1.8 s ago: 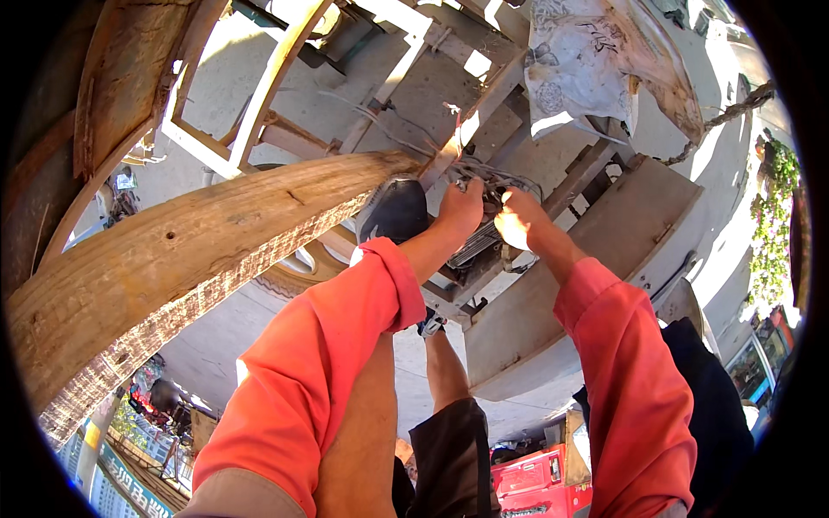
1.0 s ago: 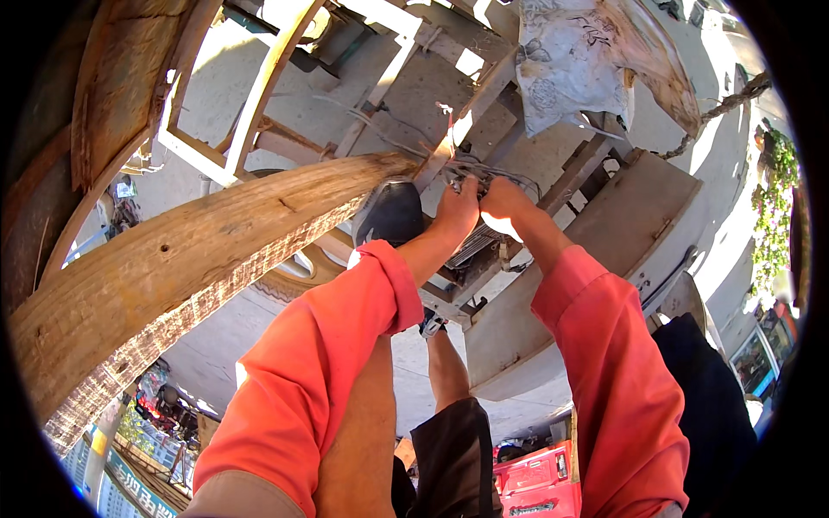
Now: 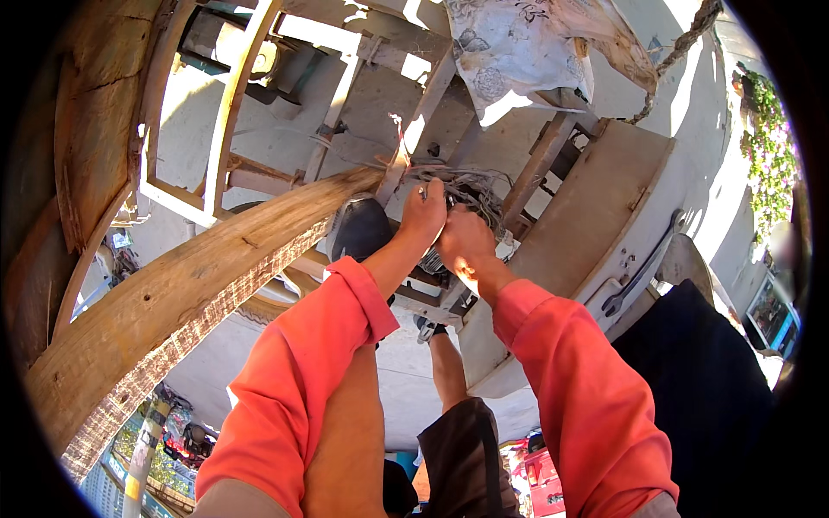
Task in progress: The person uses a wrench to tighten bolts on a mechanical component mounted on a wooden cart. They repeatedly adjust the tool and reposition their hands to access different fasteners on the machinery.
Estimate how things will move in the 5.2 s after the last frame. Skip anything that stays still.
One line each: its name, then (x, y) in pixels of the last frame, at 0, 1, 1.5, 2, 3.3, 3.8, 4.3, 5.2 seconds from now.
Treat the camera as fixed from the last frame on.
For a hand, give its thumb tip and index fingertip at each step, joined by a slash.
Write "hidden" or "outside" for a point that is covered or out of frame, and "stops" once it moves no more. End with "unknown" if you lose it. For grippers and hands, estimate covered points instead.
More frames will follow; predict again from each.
small silver wrench: (424, 193) (418, 195) (416, 190) (410, 182) (416, 197) (414, 200) (415, 202) (411, 195)
left hand: (434, 178)/(443, 202) (432, 190)/(438, 205) (430, 189)/(435, 201) (430, 187)/(435, 189) (425, 186)/(430, 190) (417, 187)/(427, 195) (418, 190)/(427, 196) (427, 189)/(433, 198)

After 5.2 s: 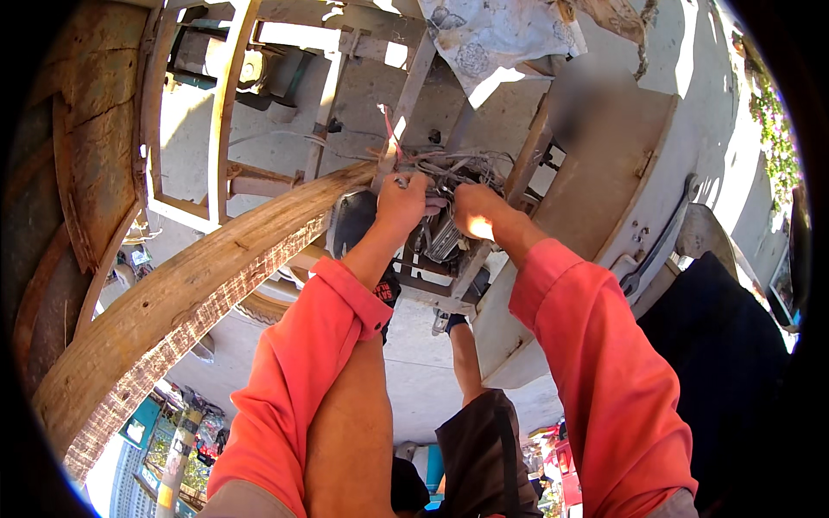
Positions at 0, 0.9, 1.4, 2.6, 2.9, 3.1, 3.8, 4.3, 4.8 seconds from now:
small silver wrench: (409, 184) (415, 189) (414, 189) (412, 192) (408, 189) (407, 186) (409, 182) (424, 178) (444, 163)
small silver wrench: (448, 192) (456, 187) (462, 188) (457, 183) (458, 177) (459, 175) (455, 173) (454, 172) (460, 176)
left hand: (424, 176)/(433, 185) (414, 177)/(429, 182) (411, 174)/(430, 181) (434, 185)/(438, 187) (425, 178)/(433, 181) (420, 173)/(432, 178) (430, 175)/(435, 177) (444, 181)/(443, 183) (451, 168)/(438, 172)
right hand: (464, 213)/(464, 210) (461, 205)/(464, 206) (460, 207)/(467, 205) (469, 206)/(471, 203) (466, 199)/(469, 198) (465, 195)/(469, 194) (462, 191)/(462, 187) stops

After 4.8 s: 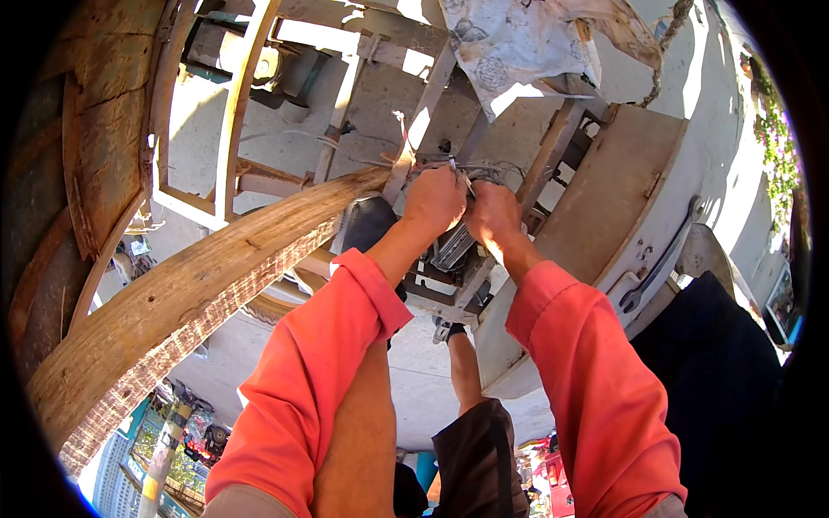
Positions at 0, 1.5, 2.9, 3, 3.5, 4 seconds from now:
small silver wrench: (455, 172) (429, 185) (410, 214) (381, 232) (264, 408) (319, 445)
small silver wrench: (470, 186) (466, 181) (503, 372) (503, 401) (542, 443) (558, 443)
left hand: (462, 178)/(449, 182) (443, 183)/(448, 189) (423, 214)/(435, 230) (400, 240)/(415, 255) (283, 408)/(300, 412) (329, 452)/(334, 449)
right hand: (475, 203)/(474, 198) (473, 199)/(476, 196) (486, 374)/(484, 375) (490, 400)/(490, 399) (533, 446)/(537, 444) (544, 451)/(549, 449)

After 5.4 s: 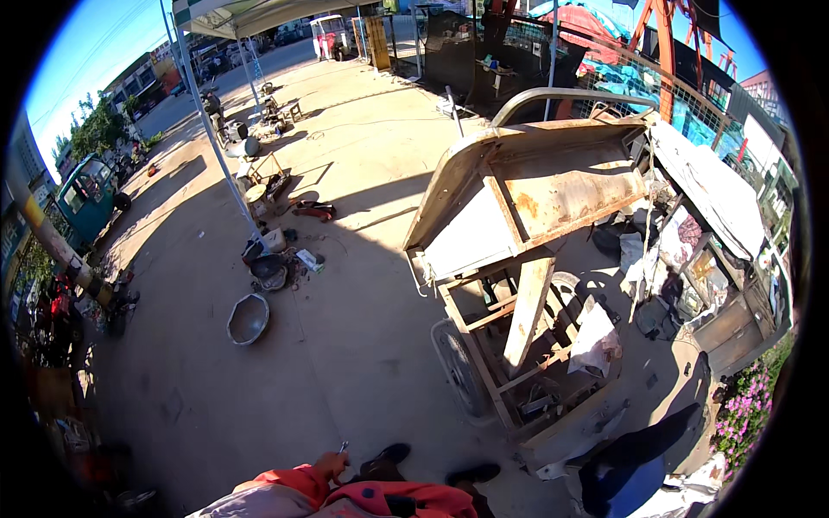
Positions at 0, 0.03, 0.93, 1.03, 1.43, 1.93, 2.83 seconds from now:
small silver wrench: (343, 449) (338, 446) (301, 431) (299, 431) (303, 420) (329, 453) (446, 464)
left hand: (347, 459)/(346, 466) (342, 456)/(341, 463) (301, 441)/(300, 442) (300, 441)/(299, 442) (302, 430)/(298, 435) (323, 464)/(322, 461) (432, 470)/(434, 465)
right hand: (454, 476)/(458, 481) (450, 475)/(454, 480) (401, 475)/(406, 480) (408, 484)/(413, 489) outside outside outside

